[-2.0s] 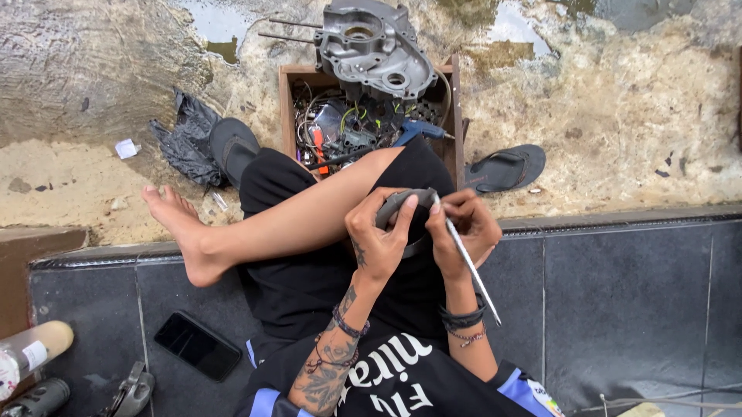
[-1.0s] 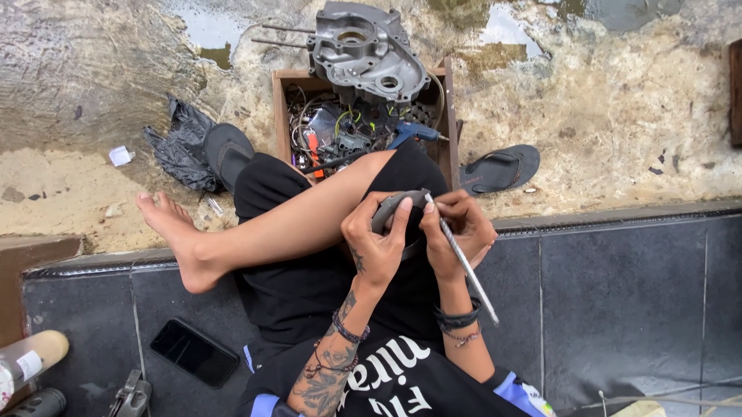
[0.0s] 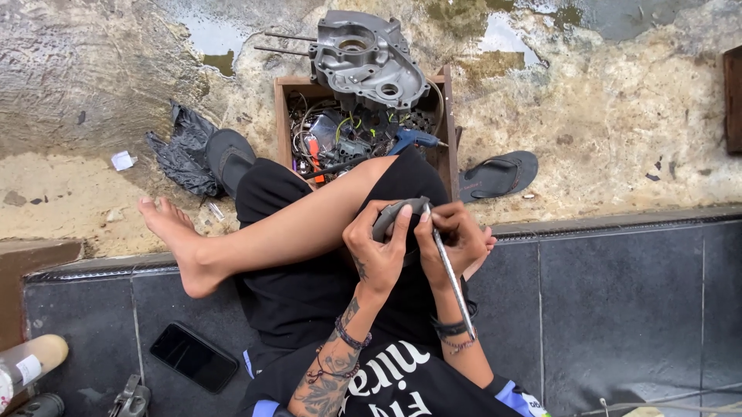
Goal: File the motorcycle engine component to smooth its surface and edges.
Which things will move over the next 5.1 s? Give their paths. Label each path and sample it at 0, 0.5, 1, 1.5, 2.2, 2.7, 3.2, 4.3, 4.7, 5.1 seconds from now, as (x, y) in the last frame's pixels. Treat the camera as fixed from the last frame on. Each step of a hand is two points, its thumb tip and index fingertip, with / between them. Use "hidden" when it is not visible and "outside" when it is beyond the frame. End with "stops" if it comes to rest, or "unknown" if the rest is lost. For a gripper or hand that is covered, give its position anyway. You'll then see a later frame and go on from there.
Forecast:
long thin metal file: (451, 272) (523, 256) (517, 277) (443, 285) (444, 286) (453, 291) (459, 267) (454, 263) (455, 261) (456, 270)
left hand: (405, 200)/(405, 213) (387, 200)/(388, 207) (367, 220)/(377, 193) (420, 190)/(407, 171) (371, 156)/(392, 161) (403, 198)/(403, 198) (407, 203)/(406, 206) (408, 199)/(405, 207) stops
right hand: (427, 209)/(430, 226) (512, 197)/(516, 212) (499, 215)/(508, 221) (416, 228)/(424, 232) (418, 233)/(424, 232) (423, 237)/(437, 235) (426, 212)/(434, 222) (428, 204)/(430, 218) (429, 202)/(433, 216) (425, 212)/(431, 227)

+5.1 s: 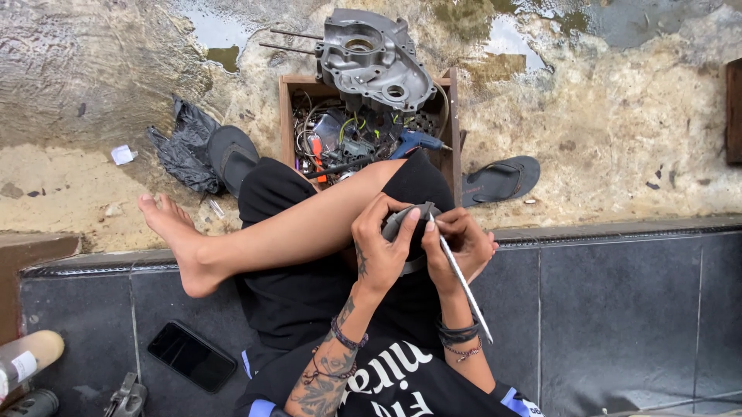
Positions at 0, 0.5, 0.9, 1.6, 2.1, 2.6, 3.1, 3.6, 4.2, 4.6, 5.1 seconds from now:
long thin metal file: (461, 278) (463, 278) (464, 276) (514, 282) (466, 281) (466, 276) (469, 269) (470, 266) (502, 280) (477, 285) (467, 281)
left hand: (416, 204)/(412, 212) (414, 204)/(412, 214) (417, 204)/(414, 214) (390, 213)/(394, 214) (384, 216)/(394, 202) (413, 197)/(408, 201) (414, 194)/(410, 204) (416, 193)/(412, 204) (359, 218)/(378, 202) (416, 212)/(400, 213) (419, 206)/(402, 215)
right hand: (431, 219)/(436, 234) (429, 220)/(437, 238) (435, 212)/(441, 234) (487, 236)/(493, 243) (431, 229)/(443, 227) (434, 221)/(440, 231) (435, 216)/(440, 230) (440, 212)/(443, 225) (480, 233)/(488, 236) (439, 231)/(447, 238) (436, 224)/(441, 236)

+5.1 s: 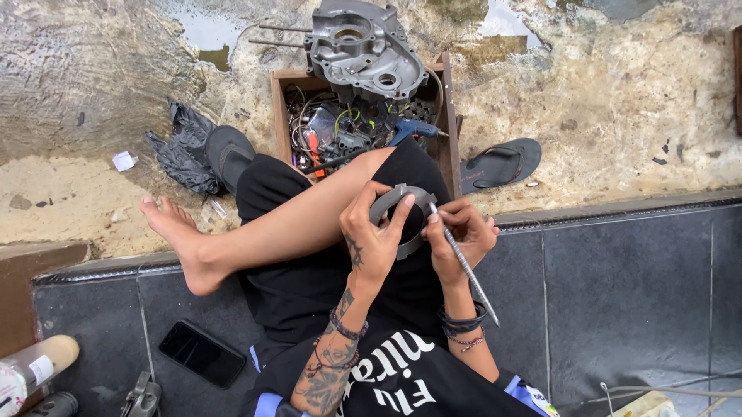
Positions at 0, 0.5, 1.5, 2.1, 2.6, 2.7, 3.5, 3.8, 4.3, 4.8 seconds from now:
gray notched clutch plate ring: (403, 219) (406, 219) (385, 197) (413, 209) (414, 208) (415, 209) (437, 210) (463, 208) (464, 211) (407, 225)
long thin metal file: (465, 265) (468, 262) (496, 261) (487, 267) (482, 266) (484, 266) (499, 257) (517, 261) (526, 270) (510, 282)
left hand: (412, 192)/(395, 202) (413, 190)/(397, 201) (339, 194)/(357, 193) (395, 232)/(375, 229) (383, 222)/(372, 212) (382, 223)/(372, 212) (370, 211)/(352, 198) (340, 180)/(332, 186) (409, 209)/(407, 198) (382, 206)/(379, 207)
right hand: (431, 210)/(437, 222) (433, 207)/(441, 221) (476, 217)/(480, 224) (470, 213)/(475, 217) (470, 210)/(475, 213) (486, 213)/(479, 210) (477, 210)/(483, 212) (502, 212)/(507, 213) (513, 216)/(520, 223) (516, 226)/(496, 217)

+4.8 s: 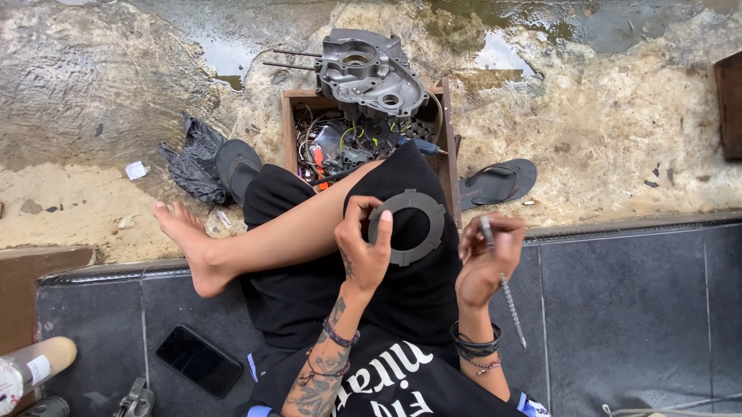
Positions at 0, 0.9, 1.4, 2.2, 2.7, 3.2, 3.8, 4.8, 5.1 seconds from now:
gray notched clutch plate ring: (407, 227) (400, 229) (404, 227) (398, 227) (400, 227) (400, 226) (401, 227) (393, 233) (396, 237)
long thin metal file: (504, 283) (458, 273) (462, 266) (465, 269) (469, 263) (470, 264) (473, 262) (498, 269) (467, 270)
left hand: (384, 208)/(380, 210) (404, 208)/(398, 205) (405, 207)/(401, 212) (400, 205)/(396, 215) (400, 205)/(396, 212) (400, 201)/(397, 212) (402, 204)/(399, 216) (375, 206)/(386, 217) (385, 208)/(392, 191)
right hand: (509, 228)/(490, 221) (432, 219)/(440, 226) (432, 210)/(436, 223) (421, 217)/(430, 232) (427, 208)/(435, 224) (424, 213)/(435, 232) (429, 208)/(436, 225) (455, 231)/(463, 232) (429, 224)/(437, 228)

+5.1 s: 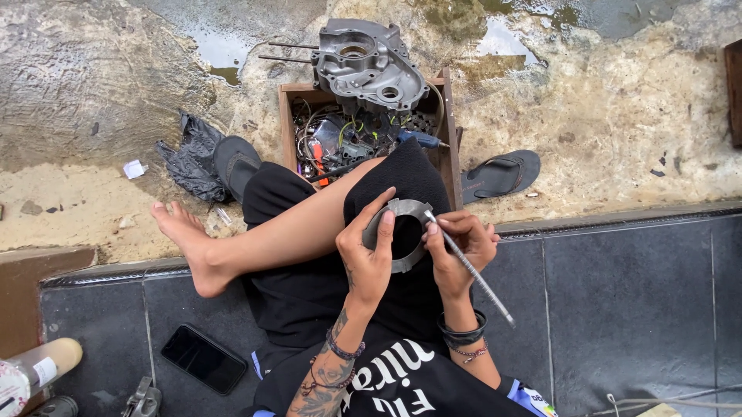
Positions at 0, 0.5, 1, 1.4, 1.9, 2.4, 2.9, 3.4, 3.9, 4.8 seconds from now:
long thin metal file: (471, 268) (459, 271) (457, 271) (459, 271) (458, 272) (470, 267) (469, 261) (469, 270) (473, 265) (503, 274)
left hand: (387, 207)/(393, 189) (396, 204)/(400, 202) (394, 197)/(402, 206) (393, 197)/(403, 209) (395, 197)/(402, 207) (397, 199)/(404, 204) (400, 197)/(408, 206) (399, 198)/(406, 212) (398, 198)/(403, 213) (363, 212)/(381, 215)
right hand: (432, 220)/(440, 225) (428, 214)/(435, 229) (424, 214)/(434, 234) (430, 216)/(437, 230) (420, 214)/(431, 233) (434, 209)/(443, 222) (432, 209)/(438, 219) (437, 204)/(444, 218) (429, 215)/(439, 231) (475, 224)/(482, 236)

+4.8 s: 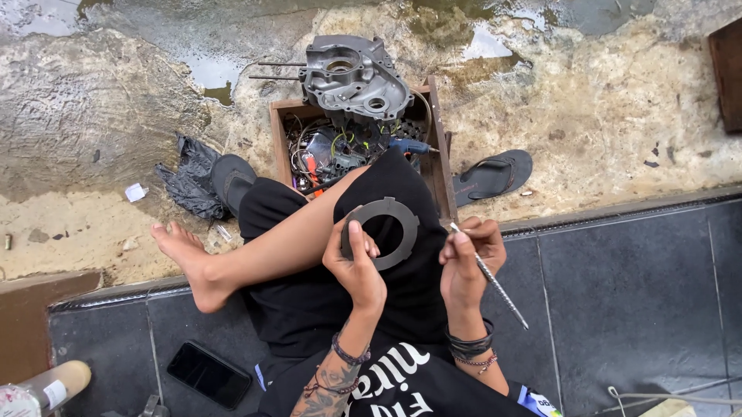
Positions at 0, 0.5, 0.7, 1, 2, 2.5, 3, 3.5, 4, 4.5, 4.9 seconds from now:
gray notched clutch plate ring: (380, 233) (386, 236) (388, 235) (388, 236) (395, 238) stops
long thin metal file: (489, 276) (446, 289) (448, 288) (448, 288) (463, 273) (461, 270) (463, 268) (463, 269) (461, 274) (464, 270) (465, 268)
left hand: (351, 222)/(369, 224) (399, 212)/(372, 206) (402, 202)/(384, 205) (370, 188)/(377, 200) (394, 210)/(391, 208) (396, 209)/(391, 215) stops
right hand: (460, 228)/(468, 239) (411, 235)/(420, 240) (412, 234)/(421, 239) (414, 233)/(422, 239) (424, 229)/(432, 238) (421, 223)/(429, 238) (423, 222)/(430, 237) (423, 221)/(430, 236) (419, 230)/(430, 241) (417, 225)/(426, 238) (423, 219)/(428, 236)

